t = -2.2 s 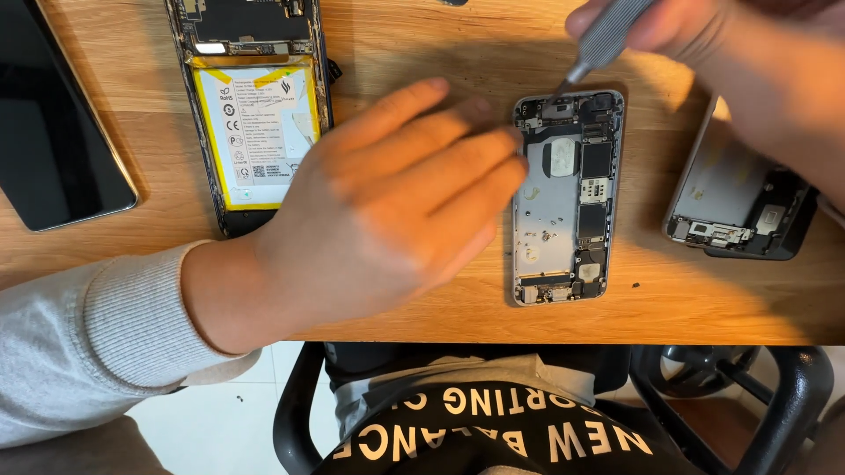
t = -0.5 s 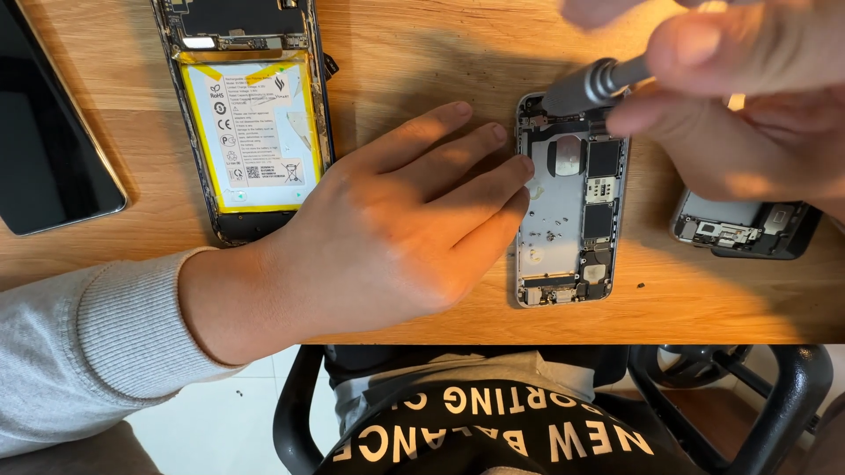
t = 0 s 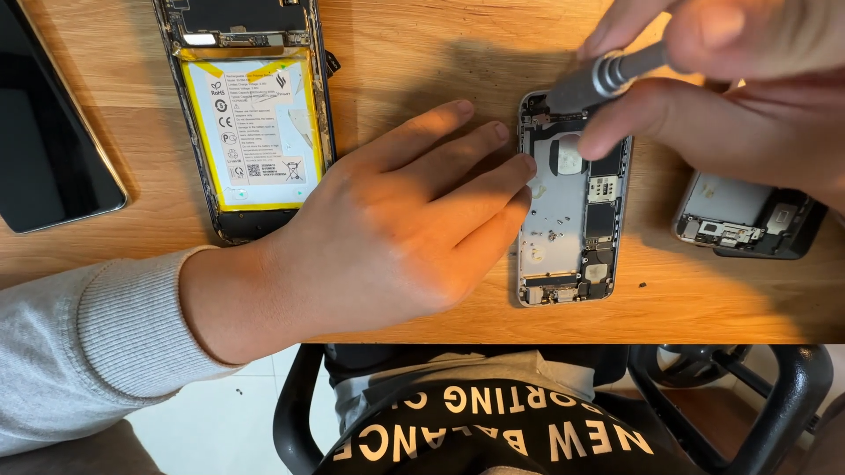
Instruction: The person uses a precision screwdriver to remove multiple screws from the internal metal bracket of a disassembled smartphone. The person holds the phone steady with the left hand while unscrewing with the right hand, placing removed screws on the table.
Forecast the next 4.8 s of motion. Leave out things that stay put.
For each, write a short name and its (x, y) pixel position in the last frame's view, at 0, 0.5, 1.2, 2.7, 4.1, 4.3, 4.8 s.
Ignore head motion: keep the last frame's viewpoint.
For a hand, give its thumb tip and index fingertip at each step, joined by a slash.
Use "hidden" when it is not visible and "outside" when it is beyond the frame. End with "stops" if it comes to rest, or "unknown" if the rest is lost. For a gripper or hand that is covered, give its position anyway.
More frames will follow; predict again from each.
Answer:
silver precision screwdriver: (610, 74) (612, 87) (627, 45) (666, 193) (688, 185) (727, 158) (672, 174)
left hand: (507, 185)/(500, 197) (505, 181)/(505, 193) (505, 181)/(505, 193) (547, 223)/(532, 199) (565, 217)/(548, 226) (563, 220)/(541, 229) (547, 211)/(529, 221)
right hand: (571, 119)/(704, 98) (691, 40)/(577, 72) (579, 92)/(574, 55) (611, 202)/(612, 187) (620, 209)/(630, 179) (666, 196)/(641, 159) (628, 196)/(616, 164)

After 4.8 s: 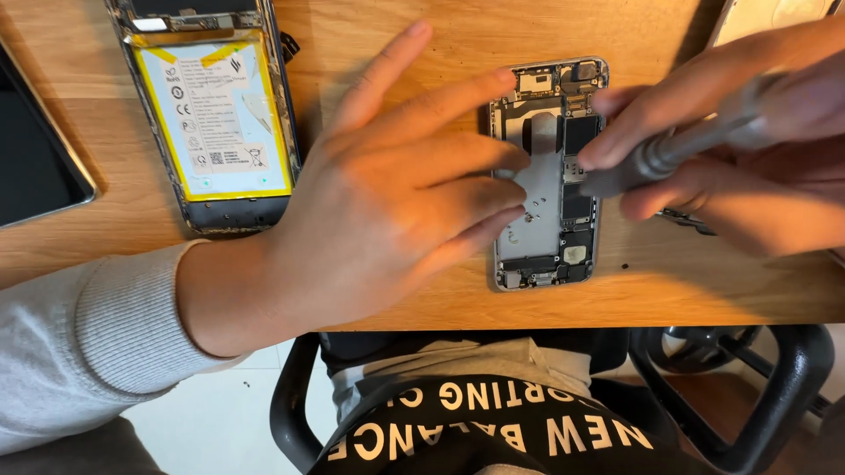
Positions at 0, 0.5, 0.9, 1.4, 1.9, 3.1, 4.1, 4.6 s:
silver precision screwdriver: (657, 157) (622, 170) (666, 168) (667, 170) (694, 178) (690, 188) (647, 68) (626, 10)
left hand: (525, 198)/(505, 209) (524, 200)/(506, 203) (529, 203)/(526, 207) (529, 211)/(524, 222) (527, 200)/(513, 223) (534, 206)/(517, 224) (526, 201)/(535, 205) (511, 223)/(487, 237)
right hand: (613, 182)/(600, 149) (596, 199)/(587, 163) (632, 213)/(610, 161) (617, 215)/(609, 165) (619, 194)/(623, 164) (605, 212)/(618, 173) unknown

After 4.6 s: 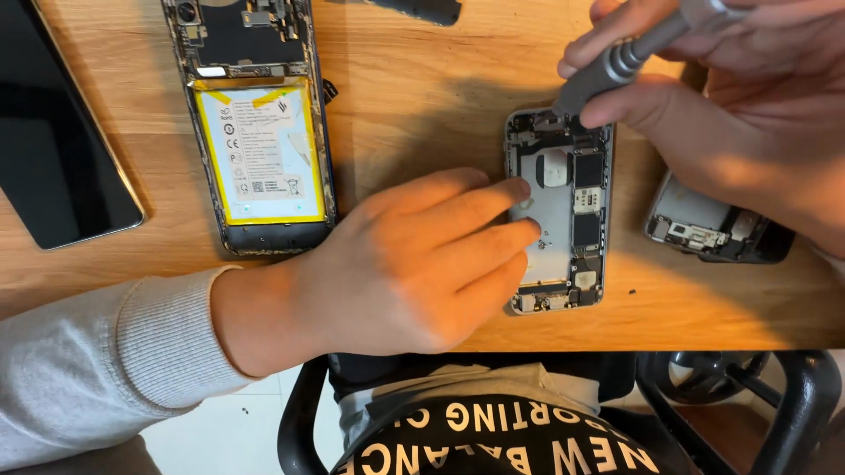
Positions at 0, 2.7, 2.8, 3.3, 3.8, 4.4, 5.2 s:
silver precision screwdriver: (623, 61) (621, 95) (617, 87) (603, 90) (591, 69) (643, 127) (618, 181)
left hand: (525, 247)/(501, 259) (502, 214)/(488, 233) (505, 216)/(488, 235) outside outside (517, 353)/(480, 360) (527, 342)/(520, 345)
right hand: (580, 80)/(593, 72) (622, 100)/(712, 68) (626, 117)/(706, 49) (603, 103)/(674, 47) (568, 120)/(586, 80) (599, 142)/(600, 143) (590, 202)/(568, 186)

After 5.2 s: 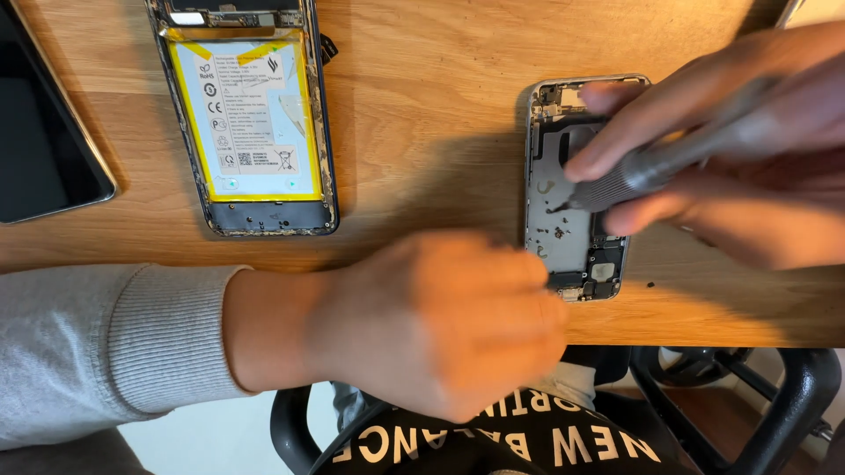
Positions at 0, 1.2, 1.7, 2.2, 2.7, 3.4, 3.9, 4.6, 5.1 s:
silver precision screwdriver: (644, 168) (784, 146) (832, 175) (827, 183) (824, 192) (648, 14) (639, 31) (637, 53) (639, 59)
left hand: (547, 344)/(535, 345) (570, 248)/(575, 224) (574, 245)/(583, 221) (577, 247)/(587, 217) (578, 245)/(587, 220) (572, 290)/(545, 285) (562, 258)/(515, 271) (536, 261)/(503, 276) (538, 261)/(504, 277)
right hand: (612, 189)/(588, 171) (709, 205)/(672, 150) (749, 236)/(718, 162) (738, 239)/(723, 169) (715, 243)/(725, 177) (592, 48)/(630, 9) (599, 58)/outside (620, 101)/outside (589, 121)/(679, 74)

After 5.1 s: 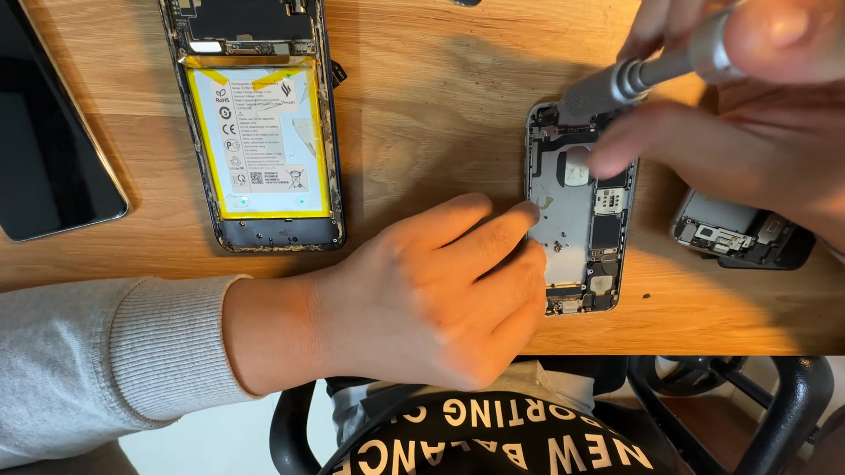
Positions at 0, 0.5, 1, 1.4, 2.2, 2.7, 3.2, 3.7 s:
silver precision screwdriver: (630, 79) (630, 105) (630, 91) (616, 76) (654, 204) (681, 199) (704, 192) (709, 200)
left hand: (539, 272)/(505, 287) (541, 274)/(507, 289) (536, 275)/(509, 282) (532, 266)/(503, 273) (510, 251)/(490, 270) (525, 251)/(540, 236) (559, 234)/(540, 251) (554, 245)/(556, 240)
right hand: (583, 137)/(667, 94) (675, 91)/(600, 105) (635, 88)/(741, 58) (569, 109)/(661, 84) (632, 208)/(619, 205) (631, 219)/(617, 200) (658, 242)/(632, 190) (647, 237)/(644, 191)

